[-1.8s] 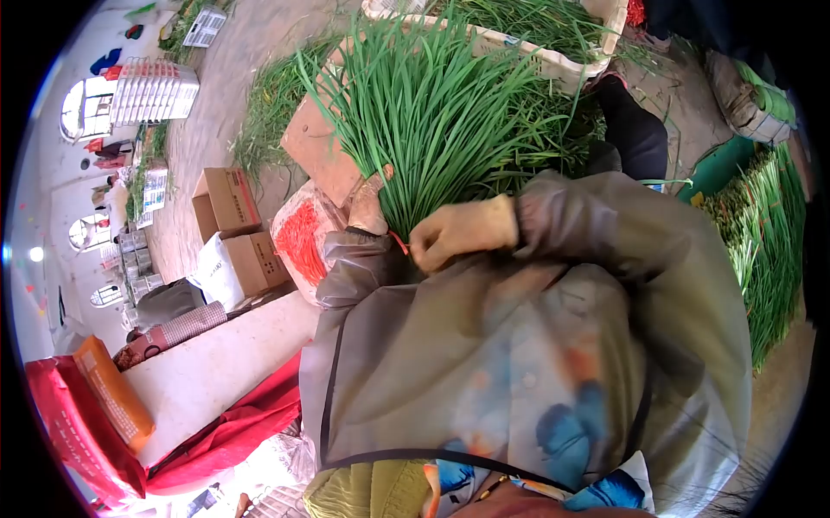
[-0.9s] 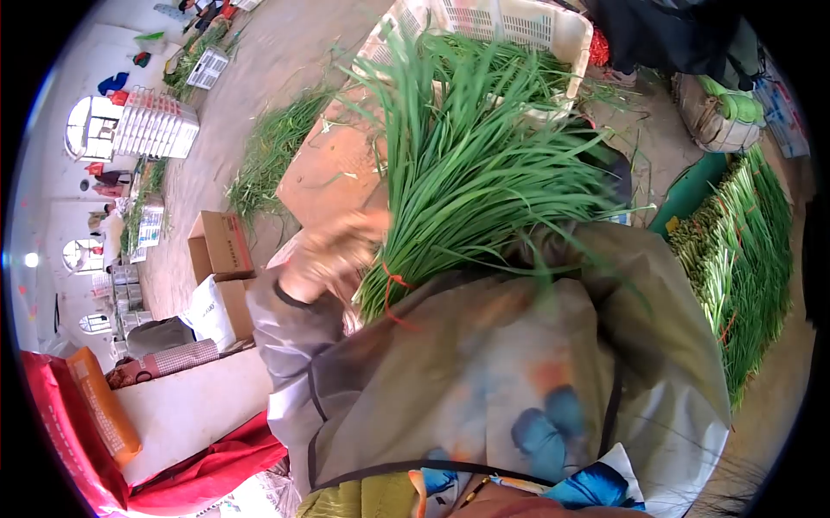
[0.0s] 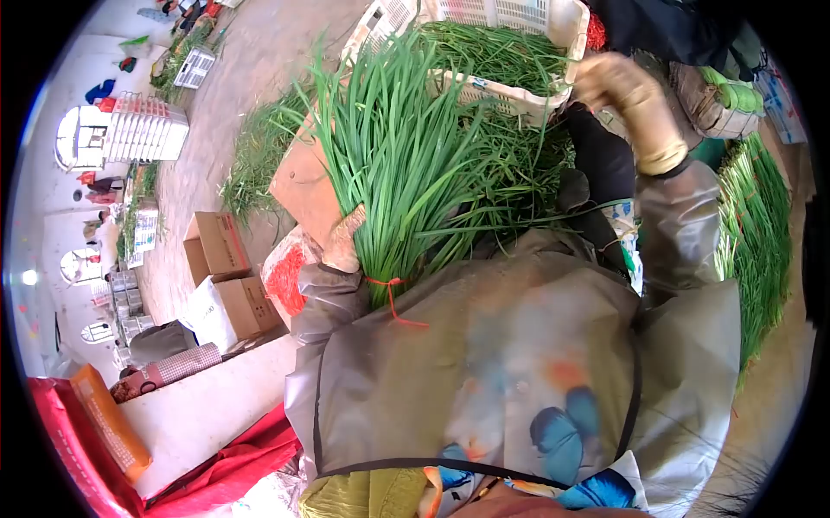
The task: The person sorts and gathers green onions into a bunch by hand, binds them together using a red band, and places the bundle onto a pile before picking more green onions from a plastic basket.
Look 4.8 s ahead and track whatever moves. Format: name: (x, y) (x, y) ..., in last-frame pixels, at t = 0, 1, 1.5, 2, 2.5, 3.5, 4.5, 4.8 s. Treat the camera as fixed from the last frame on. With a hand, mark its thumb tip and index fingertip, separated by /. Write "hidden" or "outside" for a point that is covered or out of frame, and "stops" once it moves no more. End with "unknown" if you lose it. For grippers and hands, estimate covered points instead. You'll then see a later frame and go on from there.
large green onion bundle tied with red band: (396, 175) (423, 181) (428, 173) (419, 186) (404, 179) (500, 148) (653, 396) (694, 332)
left hand: (366, 208)/(375, 193) (393, 214)/(395, 191) (384, 214)/(398, 202) (377, 217)/(384, 202) (360, 202)/(365, 191) (462, 146)/(478, 141) (458, 120)/(461, 109) (501, 232)/(511, 170)
right hand: (602, 70)/(582, 70) (433, 135)/(443, 120) (530, 104)/(531, 97) (450, 220)/(444, 212) (470, 207)/(461, 191) (535, 150)/(503, 153) (686, 378)/(683, 372) (725, 247)/(724, 242)

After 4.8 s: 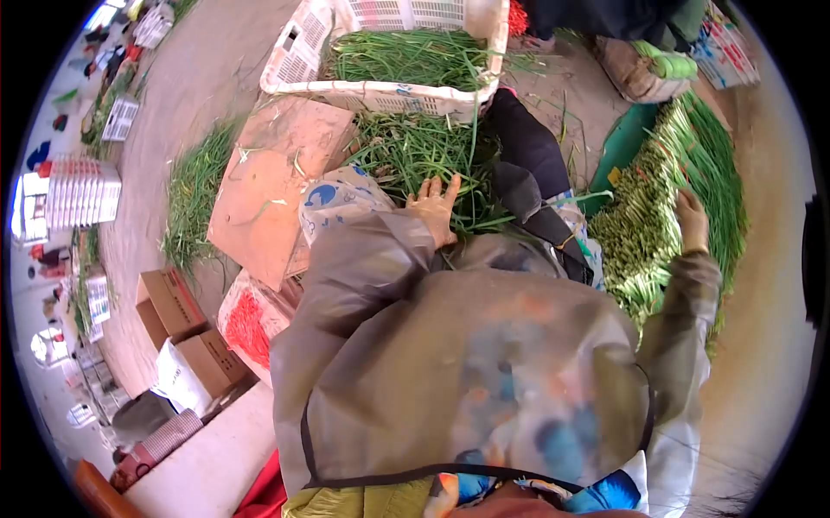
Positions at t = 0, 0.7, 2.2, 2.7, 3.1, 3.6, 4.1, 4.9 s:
heap of loose green onion scraps: (421, 162) (397, 169) (412, 175) (412, 175) (418, 187) (425, 191) (423, 190) (412, 171)
left hand: (449, 237)/(448, 173) (335, 142)/(346, 161) (391, 235)/(389, 233) (350, 230)/(353, 225) (350, 242)/(351, 239) (361, 253)/(362, 250) (368, 245)/(368, 241) (407, 178)/(412, 177)
right hand: (678, 202)/(676, 197) (437, 139)/(429, 103) (474, 112)/(469, 113) (491, 152)/(500, 151) (474, 150)/(482, 147) (474, 156)/(482, 151) (480, 166)/(487, 158) (427, 176)/(447, 166)

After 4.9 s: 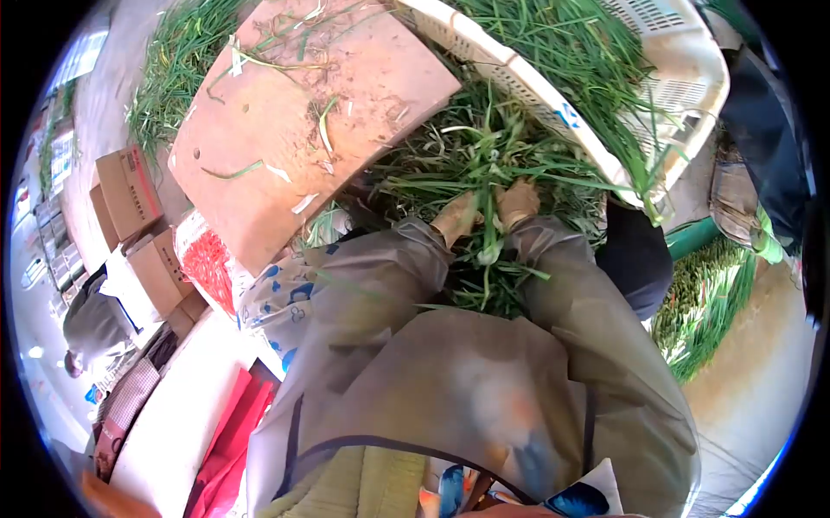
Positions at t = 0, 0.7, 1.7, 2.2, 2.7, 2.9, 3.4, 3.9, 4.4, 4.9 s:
heap of loose green onion scraps: (482, 181) (484, 209) (508, 195) (391, 109) (158, 75) (183, 64) stops
left hand: (476, 204)/(479, 195) (375, 151)/(370, 151) (367, 226)/(377, 220) (203, 284)/(213, 267) (150, 199)/(154, 196) (185, 205)/(185, 198) (325, 125)/(338, 92) (186, 133)/(181, 121) (444, 220)/(461, 185) (463, 203)/(470, 173)
right hand: (493, 186)/(520, 183) (517, 200)/(524, 202) (544, 201)/(548, 194) (190, 181)/(198, 138) unknown

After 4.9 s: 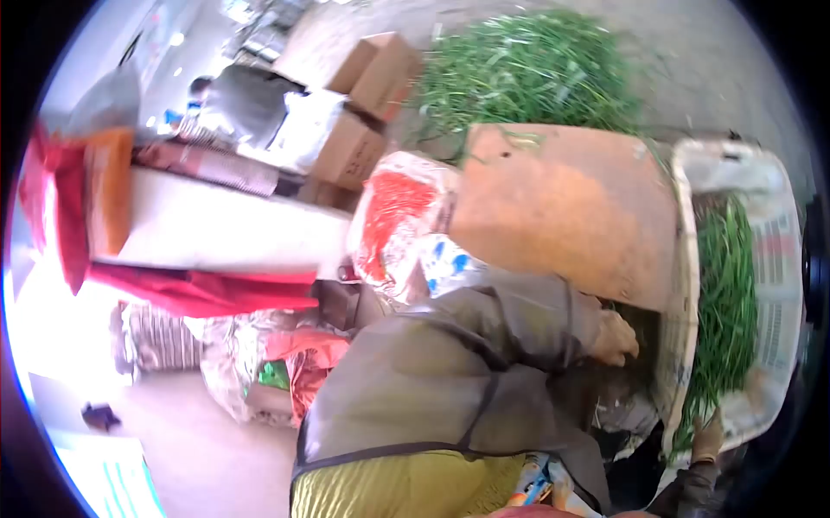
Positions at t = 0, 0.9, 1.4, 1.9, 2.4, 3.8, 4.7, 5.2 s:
small bunch of green onions: (707, 388) (657, 365) (574, 450) (513, 467) (516, 447) (482, 412) (493, 419) (482, 406)
left hand: (618, 364)/(631, 354) (597, 439)/(638, 448) (503, 466)/(556, 436) (467, 465)/(508, 442) (476, 462)/(503, 444) (465, 433)/(495, 411) (471, 449)/(499, 428) (471, 423)/(493, 414)
right hand: (698, 422)/(720, 407) (618, 461)/(628, 440) outside/(653, 512) outside/(634, 510) (591, 461)/(591, 449) (678, 467)/(685, 457) (611, 418)/(646, 399) (591, 413)/(623, 394)

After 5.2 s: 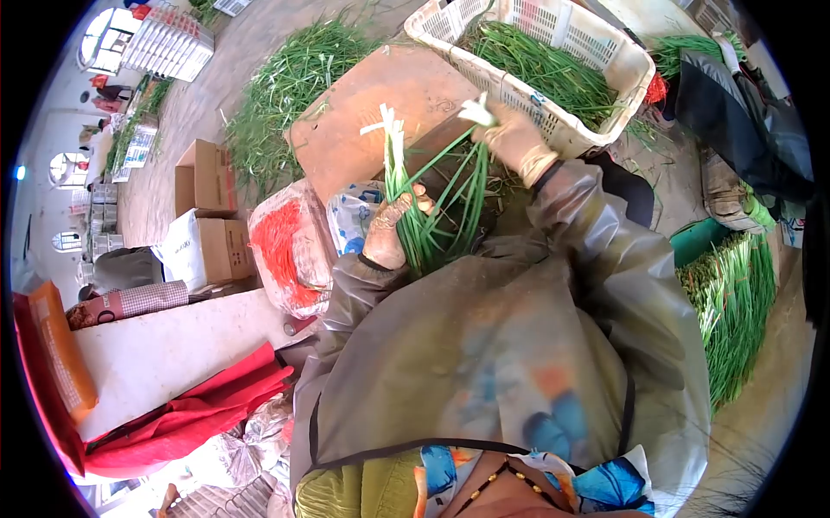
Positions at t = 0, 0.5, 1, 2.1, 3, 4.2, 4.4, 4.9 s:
small bunch of green onions: (412, 201) (418, 206) (438, 204) (446, 200) (442, 193) (467, 195) (486, 197) (491, 187)
left hand: (408, 197)/(420, 190) (401, 187)/(429, 180) (415, 196)/(426, 186) (414, 180)/(424, 172) (437, 179)/(427, 169) (429, 188)/(427, 173) (420, 184)/(412, 173) (427, 199)/(421, 176)
right hand: (476, 130)/(477, 104) (445, 156)/(449, 149) (444, 176)/(451, 174) (440, 145)/(440, 147) (429, 155)/(427, 154) (440, 153)/(444, 149) (468, 136)/(473, 126) (459, 145)/(454, 140)

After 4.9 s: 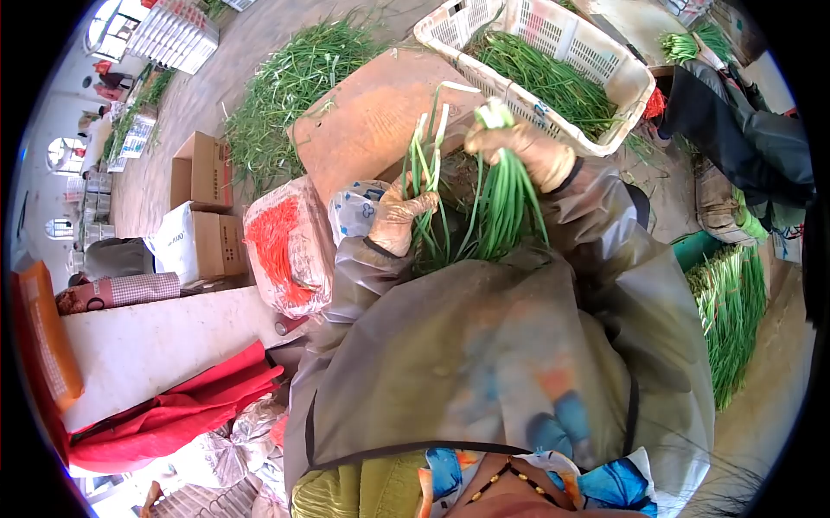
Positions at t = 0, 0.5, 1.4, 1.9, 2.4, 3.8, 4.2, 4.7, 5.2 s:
small bunch of green onions: (499, 188) (456, 204) (469, 193) (501, 173) (560, 75) (422, 143) (403, 158) (441, 149) (438, 156)
left hand: (436, 198)/(429, 175) (439, 185)/(439, 168) (430, 183)/(432, 174) (429, 170)/(447, 166) (412, 164)/(404, 152) (502, 171)/(520, 156) (372, 129)/(381, 115) (297, 224)/(296, 227) (289, 215)/(286, 221)
right hand: (473, 144)/(468, 140) (440, 174)/(441, 162) (443, 157)/(443, 146) (496, 111)/(497, 103) (528, 16)/(529, 12) (545, 128)/(533, 125) (419, 192)/(418, 177) (443, 166)/(442, 165) (438, 174)/(437, 172)

